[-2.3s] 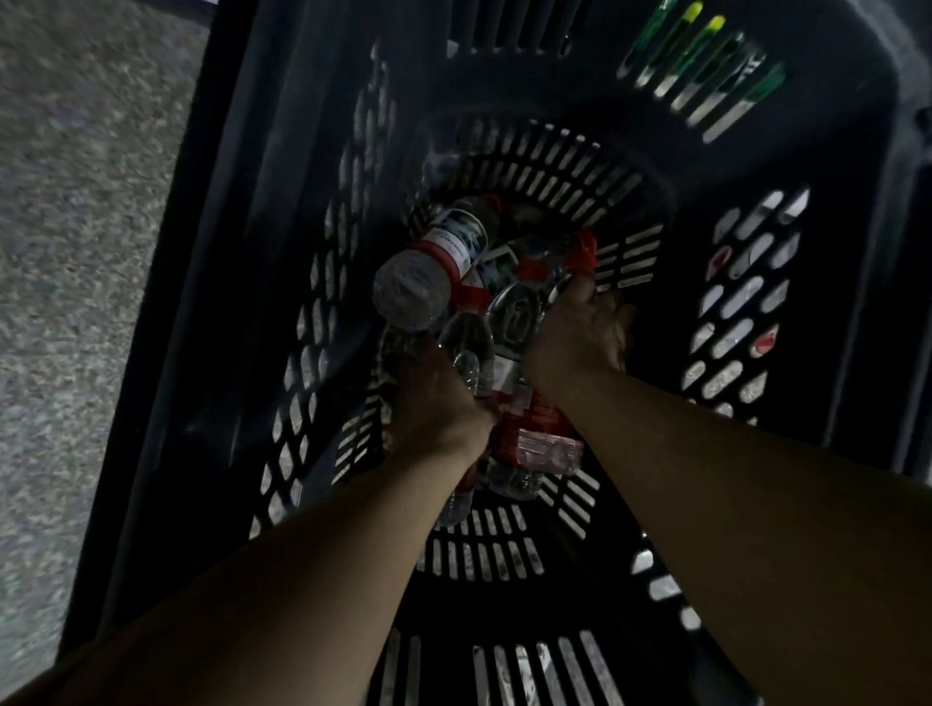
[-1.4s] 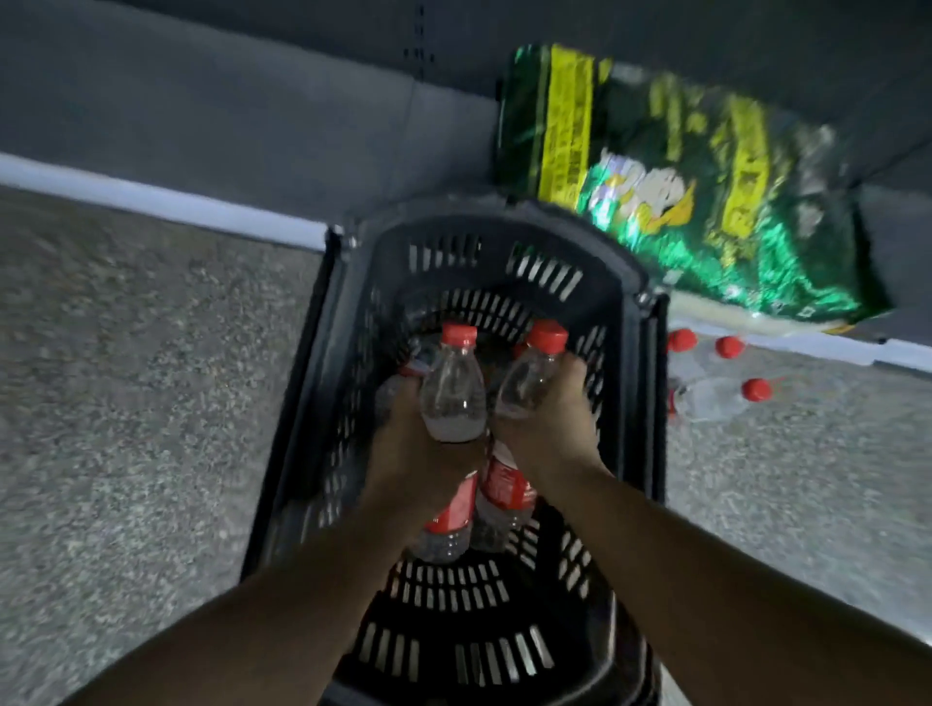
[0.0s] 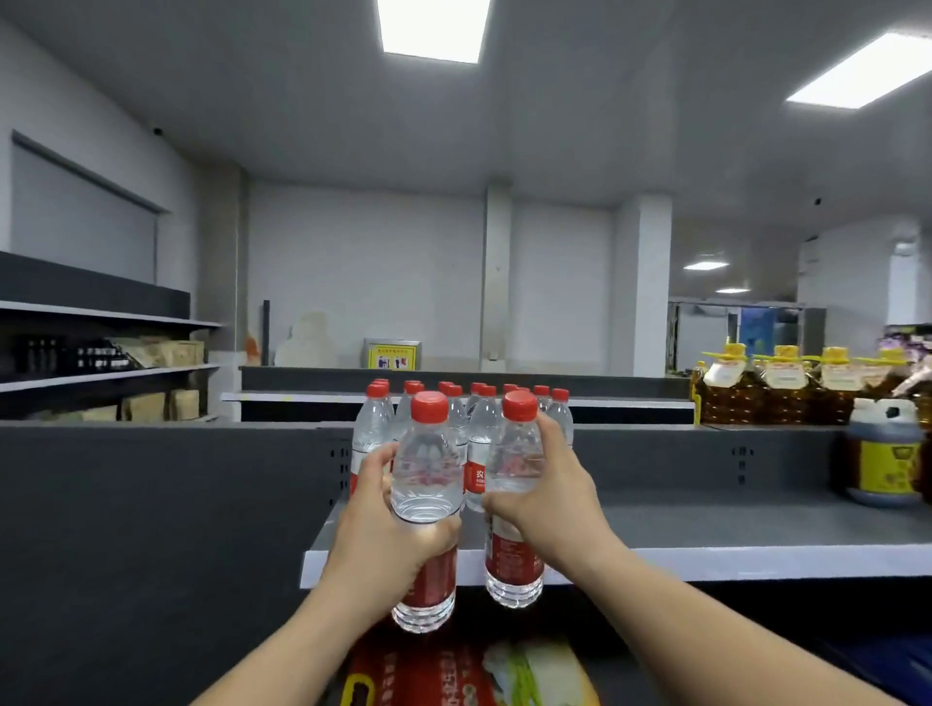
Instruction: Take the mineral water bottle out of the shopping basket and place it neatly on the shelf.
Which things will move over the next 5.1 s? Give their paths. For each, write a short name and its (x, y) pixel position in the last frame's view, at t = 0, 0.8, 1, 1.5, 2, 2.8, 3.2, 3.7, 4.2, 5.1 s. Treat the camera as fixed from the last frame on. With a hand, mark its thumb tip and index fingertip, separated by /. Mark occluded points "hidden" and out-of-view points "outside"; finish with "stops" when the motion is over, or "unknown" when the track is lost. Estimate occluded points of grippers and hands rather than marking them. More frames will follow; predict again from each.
red-capped water bottle: (427, 511) (421, 458) (427, 461) (422, 457) (412, 458) stops
red-capped water bottle: (515, 498) (472, 457) (464, 459) (458, 459) stops
left hand: (463, 521)/(411, 443) (441, 461)/(407, 433) (449, 453)/(404, 426) (441, 454)/(404, 428) (423, 488)/(396, 480) (418, 559)/(407, 563) outside outside outside outside
right hand: (481, 497)/(517, 408) (448, 458)/(483, 400) (437, 460)/(474, 405) (443, 458)/(466, 429) (441, 484)/(464, 469) (460, 515)/(469, 527) outside outside outside unknown

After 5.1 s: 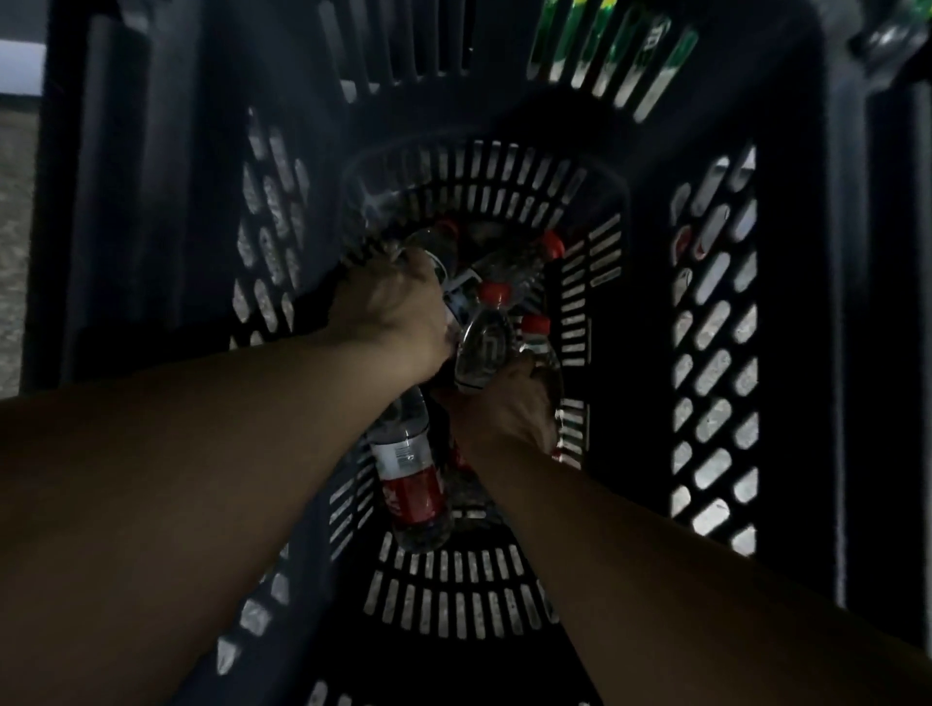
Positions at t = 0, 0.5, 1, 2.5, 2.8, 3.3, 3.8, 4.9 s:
red-capped water bottle: (422, 280) (442, 236) hidden hidden hidden hidden hidden hidden
red-capped water bottle: (501, 384) (502, 357) hidden hidden hidden hidden hidden hidden
left hand: (451, 336)/(402, 248) (486, 258)/(460, 237) unknown

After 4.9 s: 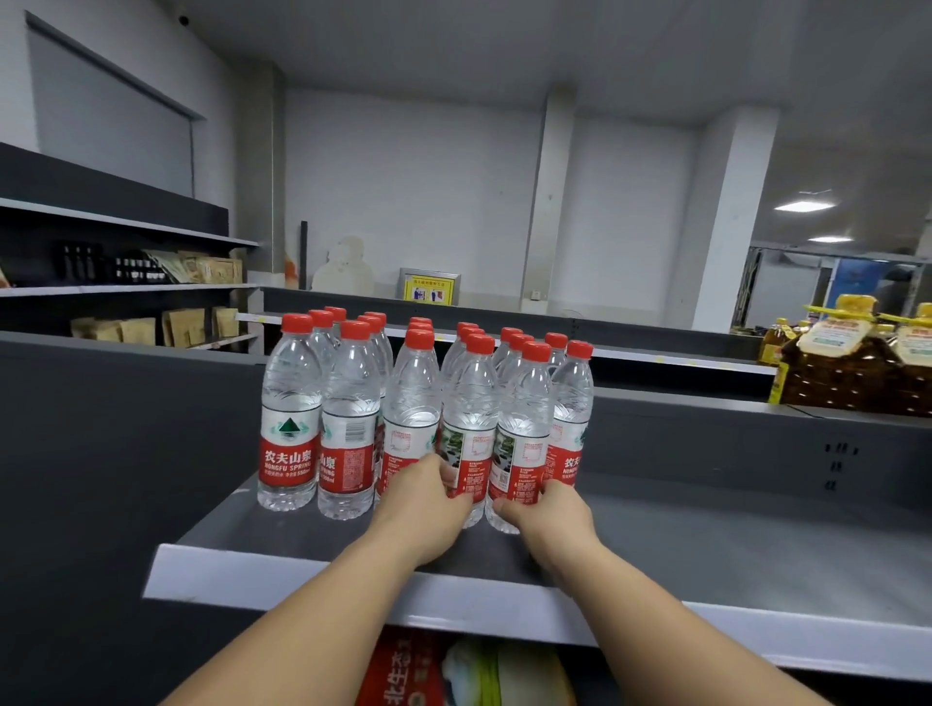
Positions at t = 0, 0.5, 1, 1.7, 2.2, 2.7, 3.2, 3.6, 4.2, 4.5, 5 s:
red-capped water bottle: outside outside outside outside outside outside outside outside (127, 608) (273, 438) (288, 428)
red-capped water bottle: outside outside outside outside outside outside outside outside (561, 566) (607, 446) (581, 447)
left hand: (473, 490)/(459, 479) outside outside outside outside outside outside outside (223, 654)/(167, 534) (325, 464)/(277, 399) (329, 446)/(282, 400)
right hand: (496, 504)/(511, 489) (442, 639)/(413, 685) outside outside outside outside outside outside (491, 570)/(564, 508) (562, 453)/(615, 424) (540, 451)/(582, 433)

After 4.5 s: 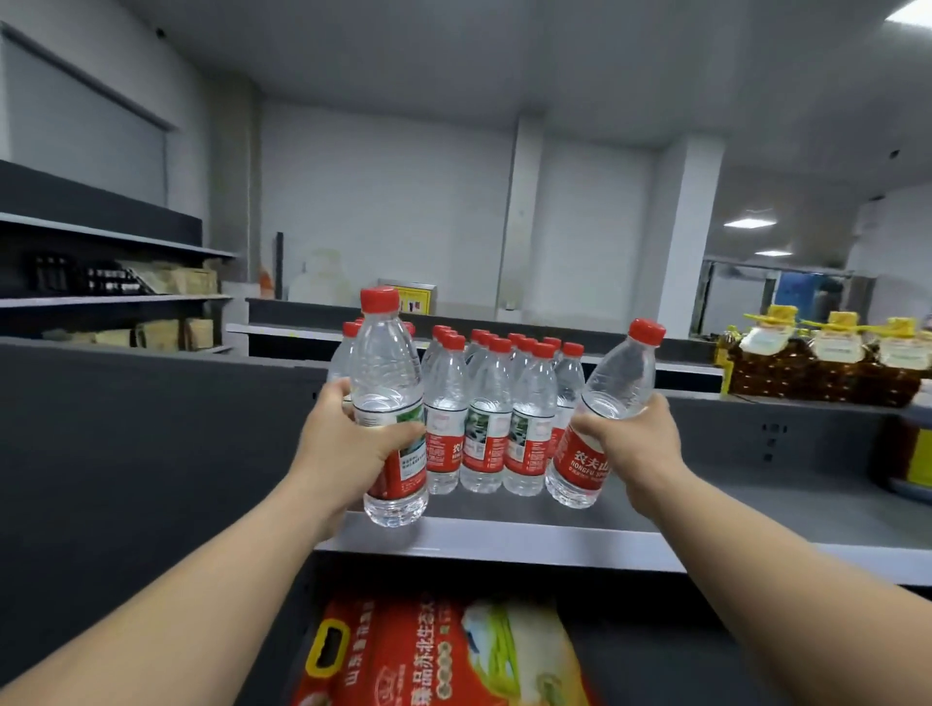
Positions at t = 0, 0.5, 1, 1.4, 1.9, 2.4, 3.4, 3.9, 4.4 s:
red-capped water bottle: (389, 408) (366, 412) (346, 418) stops
red-capped water bottle: (606, 415) (582, 424) (574, 424) stops
left hand: (422, 426)/(379, 384) (396, 424)/(355, 391) (373, 428)/(341, 396) (372, 428)/(335, 391) (360, 456)/(291, 419) (285, 653)/(236, 596) outside outside outside
right hand: (573, 423)/(608, 402) (550, 428)/(578, 416) (544, 429)/(567, 413) (548, 472)/(557, 460) (552, 477)/(566, 471) (465, 596)/(473, 595) outside outside outside

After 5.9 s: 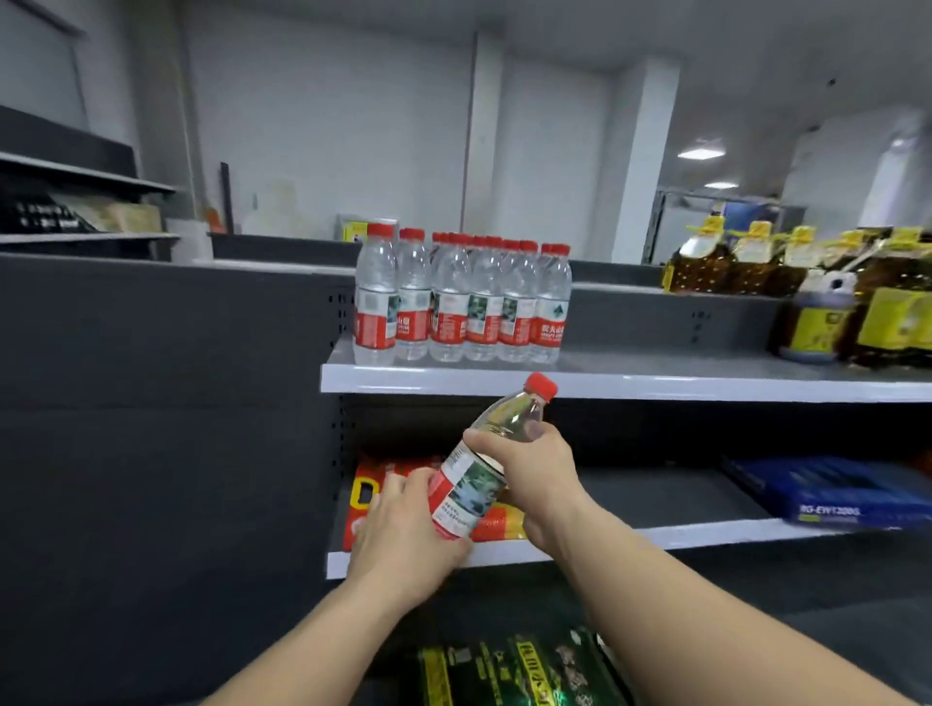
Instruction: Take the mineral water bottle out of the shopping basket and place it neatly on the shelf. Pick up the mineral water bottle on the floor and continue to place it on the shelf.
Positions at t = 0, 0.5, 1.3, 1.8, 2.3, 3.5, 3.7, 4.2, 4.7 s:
red-capped water bottle: (484, 463) (491, 292) (427, 293) (423, 297) (434, 291) stops
left hand: (475, 533)/(447, 478) (486, 342)/(451, 313) (446, 342)/(427, 321) (442, 352)/(404, 321) (454, 367)/(417, 340) outside outside outside outside
right hand: (457, 436)/(491, 426) (473, 272)/(510, 258) (402, 284)/(434, 266) (396, 317)/(420, 328) (428, 328)/(446, 335) outside outside outside outside

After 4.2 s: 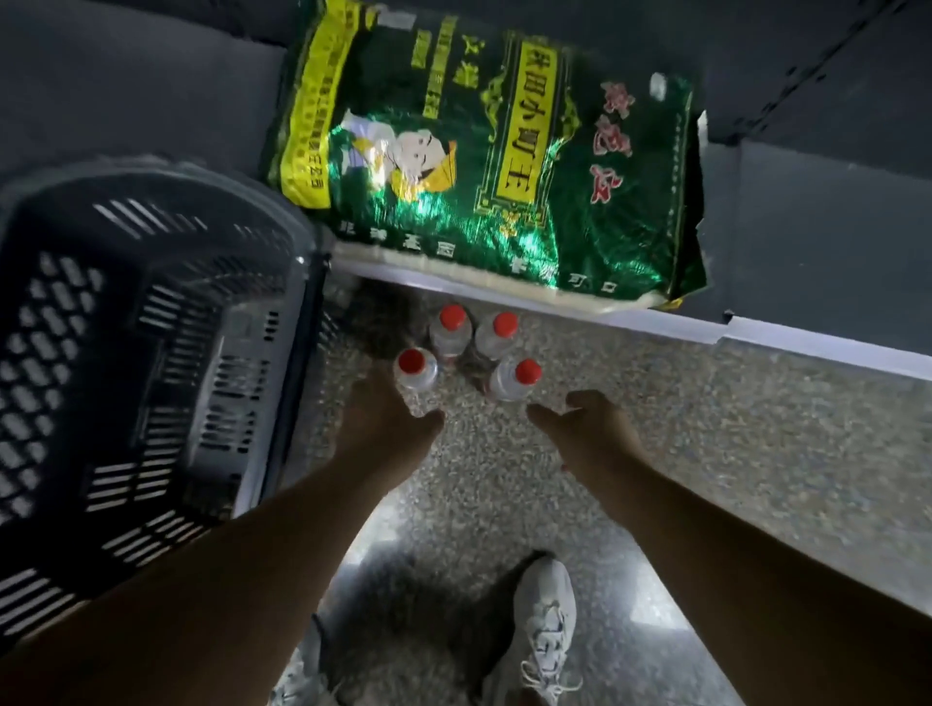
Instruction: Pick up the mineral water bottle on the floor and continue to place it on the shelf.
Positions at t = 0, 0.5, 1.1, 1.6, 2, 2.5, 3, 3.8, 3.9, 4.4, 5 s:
red-capped water bottle: (511, 380) (508, 382) (537, 392) hidden hidden hidden hidden hidden hidden hidden hidden
left hand: (441, 409)/(383, 361) (446, 391)/(401, 354) (458, 390)/(426, 359) unknown
right hand: (520, 400)/(558, 395) (483, 401)/(543, 363) (511, 398)/(552, 379) unknown

